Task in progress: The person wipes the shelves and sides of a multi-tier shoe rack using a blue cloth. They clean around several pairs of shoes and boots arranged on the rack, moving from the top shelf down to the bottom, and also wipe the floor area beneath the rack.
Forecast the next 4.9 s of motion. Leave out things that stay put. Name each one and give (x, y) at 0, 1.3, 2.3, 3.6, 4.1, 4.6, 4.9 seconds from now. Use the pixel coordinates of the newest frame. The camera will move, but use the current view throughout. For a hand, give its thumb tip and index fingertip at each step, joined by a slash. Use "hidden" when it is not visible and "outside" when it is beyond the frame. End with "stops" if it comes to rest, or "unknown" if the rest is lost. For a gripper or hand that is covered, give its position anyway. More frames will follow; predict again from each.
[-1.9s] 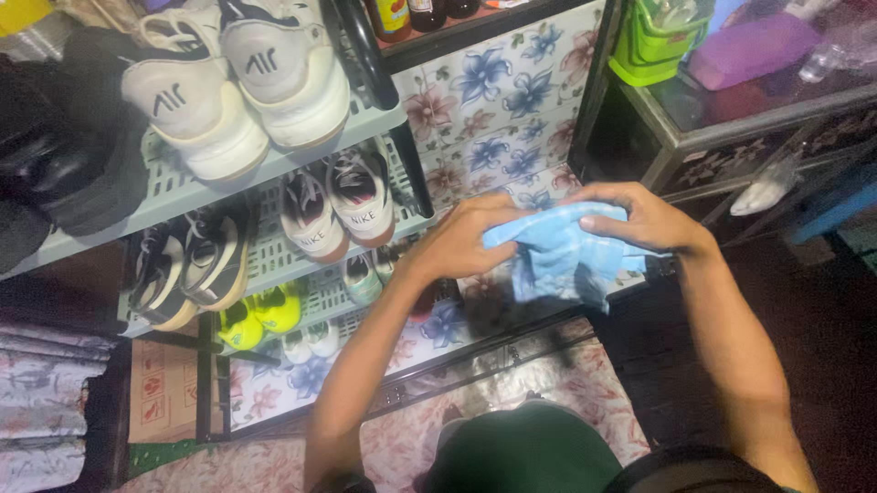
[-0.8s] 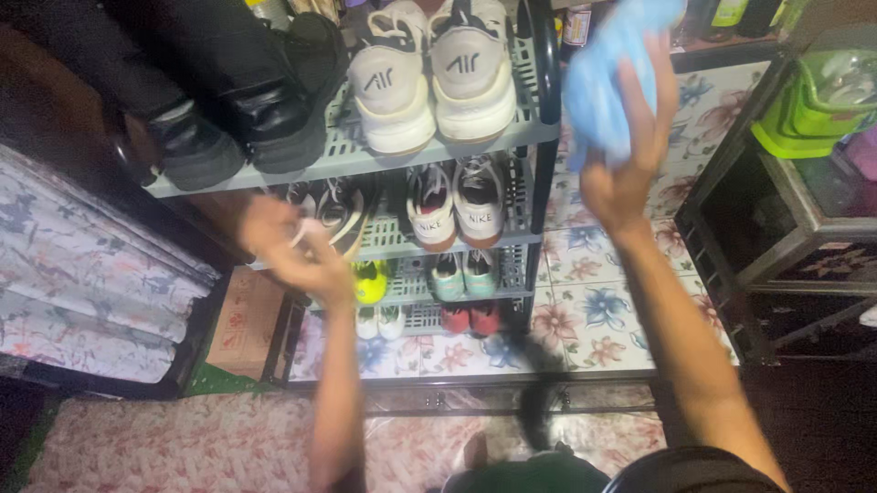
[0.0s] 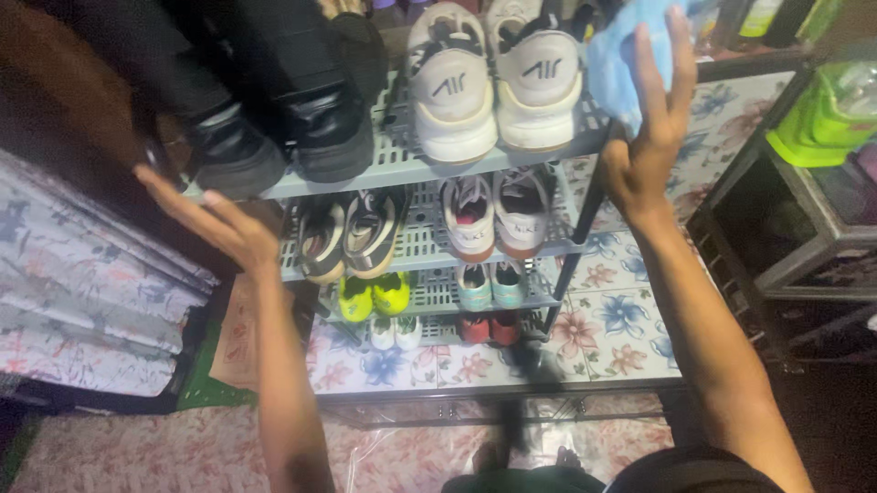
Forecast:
light blue cloth: (636, 62) (345, 141) (595, 65) (457, 72) (462, 187) (370, 92) (283, 64)
left hand: (206, 194)/(146, 172) (280, 178)/(194, 148) (436, 126)/(380, 66) (393, 81)/(445, 69) (402, 86)/(427, 63) (229, 186)/(226, 103) (239, 148)/(272, 91)
right hand: (630, 123)/(635, 36) (352, 199)/(307, 140) (545, 100)/(549, 66) (437, 127)/(397, 88) (448, 237)/(424, 207) (360, 146)/(318, 127) (292, 101)/(210, 74)

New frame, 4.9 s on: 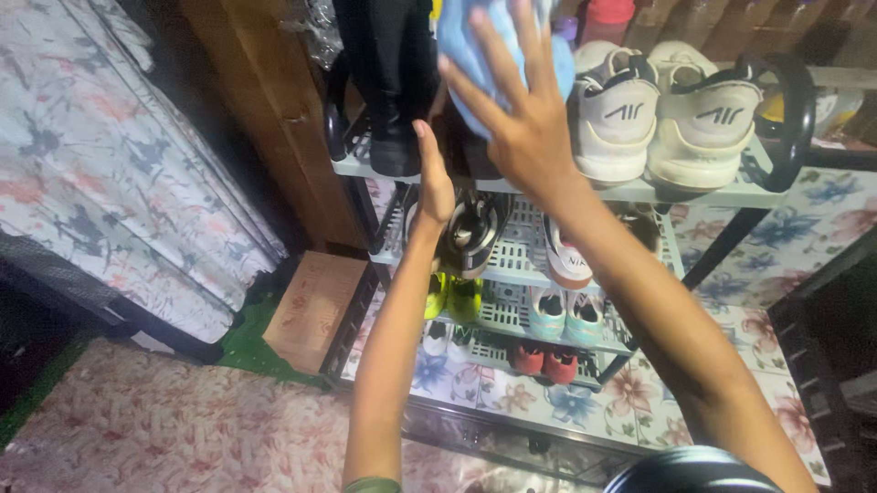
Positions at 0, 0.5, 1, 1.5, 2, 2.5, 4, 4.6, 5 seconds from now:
light blue cloth: (499, 58) (489, 148) (500, 77) (486, 156) (452, 162) (363, 67) (386, 140) (407, 245) (412, 281)
left hand: (417, 124)/(451, 80) (413, 131)/(445, 85) (399, 134)/(443, 91) (401, 134)/(441, 93) (327, 170)/(351, 98) (310, 120)/(334, 77) (306, 131)/(335, 82) (360, 239)/(385, 211) (357, 241)/(386, 210)
right hand: (488, 92)/(438, 54) (484, 199)/(452, 177) (471, 128)/(450, 100) (467, 211)/(441, 189) (432, 214)/(407, 206) (353, 121)/(318, 104) (386, 196)/(350, 176) (406, 285)/(379, 257) (411, 320)/(391, 286)

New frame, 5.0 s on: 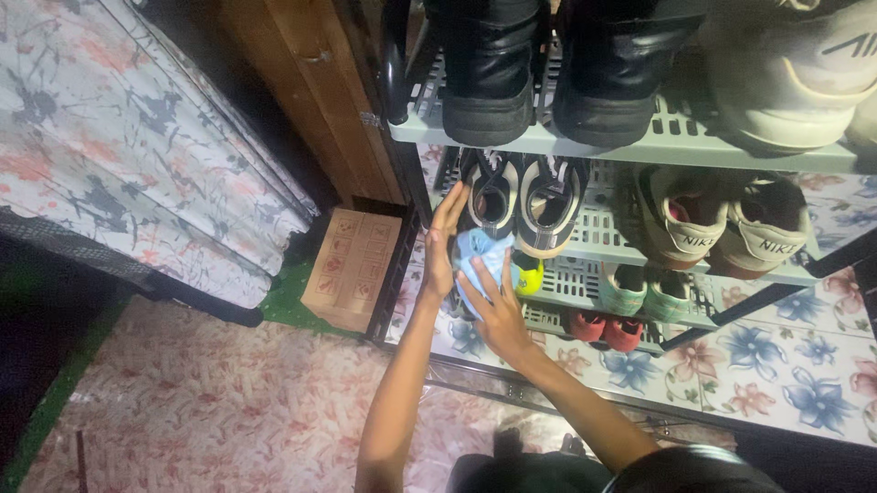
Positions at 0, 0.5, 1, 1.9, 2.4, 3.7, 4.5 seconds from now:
light blue cloth: (482, 268) (490, 235) (490, 293) (541, 282) (572, 244) (817, 266) (815, 272)
left hand: (430, 233)/(457, 187) (440, 229)/(468, 190) (447, 232)/(472, 188) (552, 208)/(573, 215) (550, 207)/(548, 207) (827, 227)/(786, 239) (811, 215)/(784, 227)
right hand: (481, 312)/(460, 276) (483, 291)/(467, 252) (498, 344)/(476, 304) (531, 322)/(519, 284) (542, 297)/(537, 255) (727, 297)/(788, 268) (730, 320)/(803, 288)

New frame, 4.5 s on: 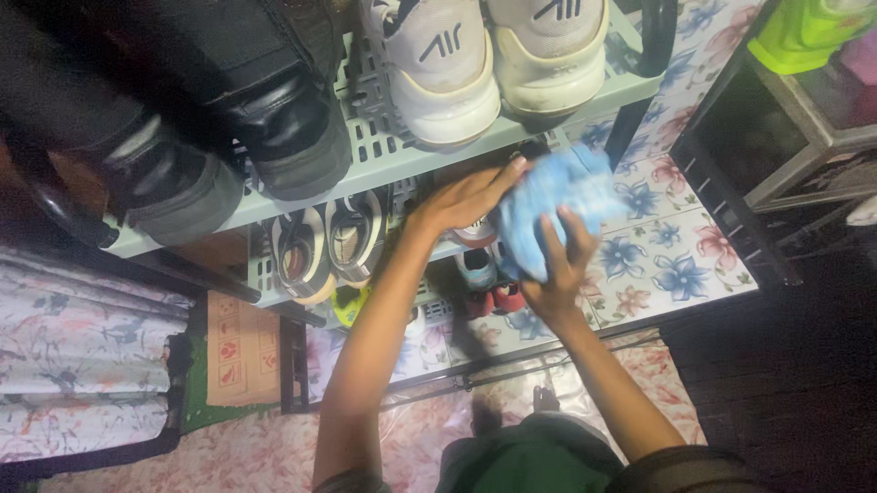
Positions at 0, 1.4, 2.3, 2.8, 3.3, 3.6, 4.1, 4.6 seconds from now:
light blue cloth: (556, 203) (483, 229) (479, 218) (489, 256) (492, 220) (482, 254) (541, 296) (520, 280)
left hand: (518, 164)/(525, 173) (456, 179)/(466, 187) (456, 179)/(474, 180) (462, 174)/(487, 176) (463, 176)/(472, 186) (464, 183)/(493, 177) (489, 308)/(500, 288) (502, 254)/(495, 244)
right hand: (524, 267)/(547, 224) (454, 275)/(452, 249) (440, 264)/(451, 239) (471, 290)/(470, 269) (462, 258)/(456, 233) (465, 286)/(457, 264) (518, 335)/(519, 299) (504, 316)/(498, 280)

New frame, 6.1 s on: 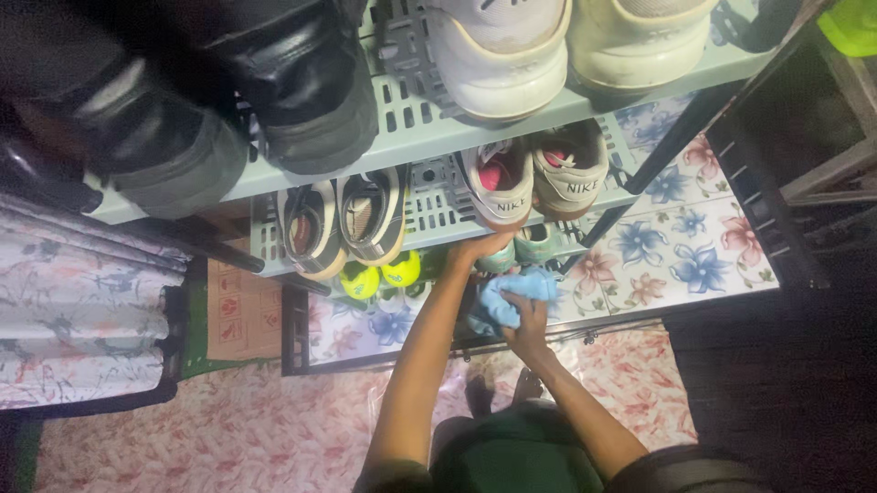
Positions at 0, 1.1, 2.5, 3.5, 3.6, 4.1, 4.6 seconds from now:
light blue cloth: (513, 297) (501, 274) (387, 308) (388, 307) (372, 311) (369, 298) (360, 300)
left hand: (520, 221)/(526, 203) (503, 226)/(517, 224) (358, 266)/(378, 256) (352, 244)/(389, 251) (355, 245)/(390, 250) (360, 248)/(382, 252) (353, 247)/(377, 248)
right hand: (507, 317)/(506, 289) (500, 302)/(501, 277) (385, 317)/(388, 298) (382, 325)/(384, 307) (368, 328)/(372, 310) (365, 313)/(372, 296) (356, 313)/(363, 300)

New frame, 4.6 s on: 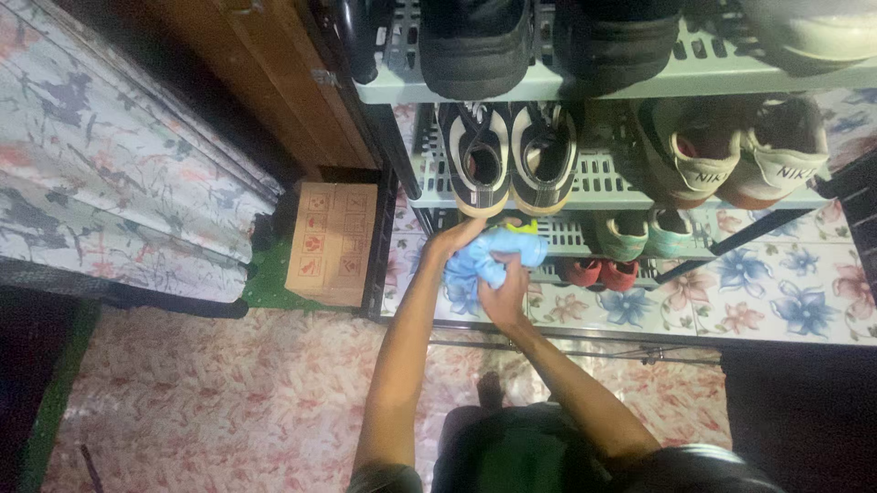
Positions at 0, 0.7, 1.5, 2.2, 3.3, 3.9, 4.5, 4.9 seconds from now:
light blue cloth: (491, 257) (608, 309) (653, 305) (659, 304) (640, 308) (618, 311) (628, 304) (592, 306)
left hand: (487, 207)/(501, 215) (544, 261)/(543, 247) (640, 284)/(633, 274) (655, 282)/(626, 287) (633, 285)/(635, 276) (633, 273)/(628, 268) (638, 272)/(634, 267) (595, 282)/(595, 274)
right hand: (483, 269)/(494, 258) (593, 322)/(607, 305) (609, 303)/(631, 286) (626, 305)/(642, 296) (607, 301)/(626, 293) (592, 302)/(613, 293) (595, 297)/(613, 285) (553, 310)/(576, 292)

